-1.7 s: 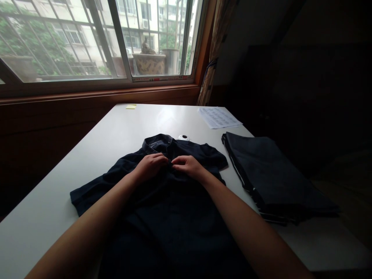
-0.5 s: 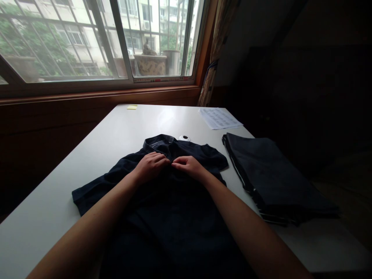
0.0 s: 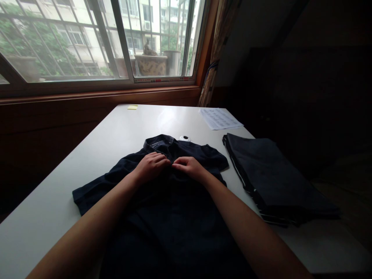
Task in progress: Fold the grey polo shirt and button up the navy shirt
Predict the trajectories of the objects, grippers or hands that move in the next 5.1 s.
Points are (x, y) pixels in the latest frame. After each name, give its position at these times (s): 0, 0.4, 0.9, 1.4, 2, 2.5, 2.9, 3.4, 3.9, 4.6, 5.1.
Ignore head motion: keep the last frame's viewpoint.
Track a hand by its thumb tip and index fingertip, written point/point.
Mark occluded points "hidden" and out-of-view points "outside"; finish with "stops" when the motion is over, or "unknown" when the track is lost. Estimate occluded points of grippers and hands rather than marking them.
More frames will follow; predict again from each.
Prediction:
left hand: (167, 164)/(170, 164) (167, 165)/(171, 165) (167, 166)/(172, 165) (166, 165)/(171, 164) (163, 158)/(164, 158) (163, 159)/(163, 160) (162, 160)/(163, 159) (173, 171)/(174, 167) (178, 176)/(178, 175) (179, 176)/(180, 174) (180, 176)/(183, 176)
right hand: (173, 167)/(172, 167) (174, 166)/(173, 167) (174, 164)/(175, 167) (174, 165)/(175, 168) (188, 153)/(190, 153) (170, 179)/(170, 176) (171, 183)/(175, 178) (184, 176)/(185, 177) (185, 173)/(185, 171) stops

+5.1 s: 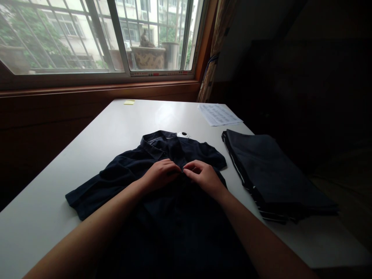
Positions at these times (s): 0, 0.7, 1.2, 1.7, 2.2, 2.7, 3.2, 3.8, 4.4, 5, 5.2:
left hand: (178, 174)/(181, 173) (180, 177)/(181, 176) (178, 174)/(182, 173) (172, 164)/(174, 161) (175, 166)/(175, 164) (180, 180)/(184, 168) (180, 183)/(180, 181) (181, 184)/(180, 183) (181, 182)/(182, 181) (182, 182)/(183, 182) (183, 185)/(182, 183)
right hand: (185, 171)/(184, 170) (186, 174)/(185, 177) (182, 177)/(183, 181) (195, 162)/(199, 163) (184, 184)/(179, 183) (189, 181)/(185, 181) stops

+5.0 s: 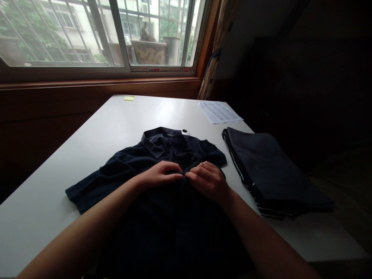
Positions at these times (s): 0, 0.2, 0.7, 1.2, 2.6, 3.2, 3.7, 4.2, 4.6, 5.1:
left hand: (183, 178)/(183, 178) (184, 181)/(183, 179) (183, 179)/(183, 178) (182, 176)/(183, 178) (182, 176)/(181, 178) (181, 176)/(181, 179) (184, 176)/(182, 178) (182, 174)/(181, 176) (178, 166)/(177, 169) (175, 159)/(172, 163)
right hand: (190, 178)/(185, 177) (190, 178)/(185, 177) (189, 178)/(186, 177) (190, 178)/(186, 175) (189, 181)/(183, 180) (190, 182)/(184, 182) (191, 180)/(185, 181) (190, 178)/(184, 178) (200, 169)/(196, 170) (193, 183)/(183, 178)

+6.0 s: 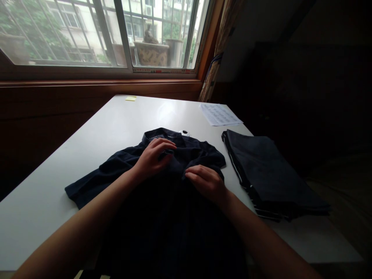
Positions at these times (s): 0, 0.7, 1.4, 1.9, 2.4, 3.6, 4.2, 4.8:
left hand: (174, 158)/(179, 150) (184, 176)/(184, 174) (184, 178)/(185, 176) (185, 177)/(184, 176) (184, 174)/(184, 173) (171, 154)/(169, 155) (171, 156)/(171, 156) (187, 180)/(186, 178)
right hand: (192, 179)/(184, 178) (193, 181)/(186, 177) (193, 180)/(189, 178) (193, 180)/(186, 179) (191, 177)/(188, 176) (178, 185)/(173, 173) (193, 177)/(188, 178) (196, 184)/(191, 186)

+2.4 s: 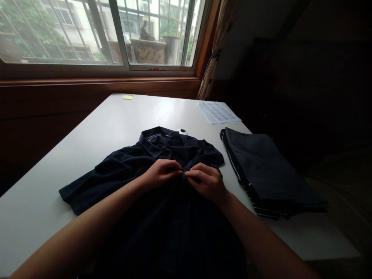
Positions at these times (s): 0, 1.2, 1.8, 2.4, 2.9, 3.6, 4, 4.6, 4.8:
left hand: (182, 174)/(183, 172) (168, 153)/(167, 154) (169, 155)/(169, 155) (185, 180)/(184, 177) (184, 179)/(183, 180) (183, 178)/(187, 178) stops
right hand: (189, 177)/(186, 175) (176, 185)/(170, 172) (191, 177)/(186, 178) (195, 183)/(189, 186) (194, 179)/(187, 179) (194, 178)/(187, 179) (191, 177)/(186, 177) (189, 178)/(186, 179) (190, 175)/(187, 175)

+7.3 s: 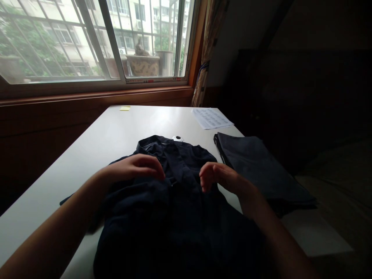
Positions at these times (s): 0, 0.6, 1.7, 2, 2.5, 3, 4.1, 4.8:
navy short-sleeved button shirt: (172, 206) (168, 201) (158, 185) stops
left hand: (158, 173)/(166, 175) (158, 161)/(158, 157) (158, 151)/(158, 150) (158, 152)/(158, 151) stops
right hand: (214, 166)/(201, 176) (171, 148)/(173, 146) (166, 153)/(161, 148) (166, 155)/(160, 151) (168, 155)/(161, 152) (163, 154)/(161, 153) (165, 148)/(165, 152) (165, 152)/(165, 153)

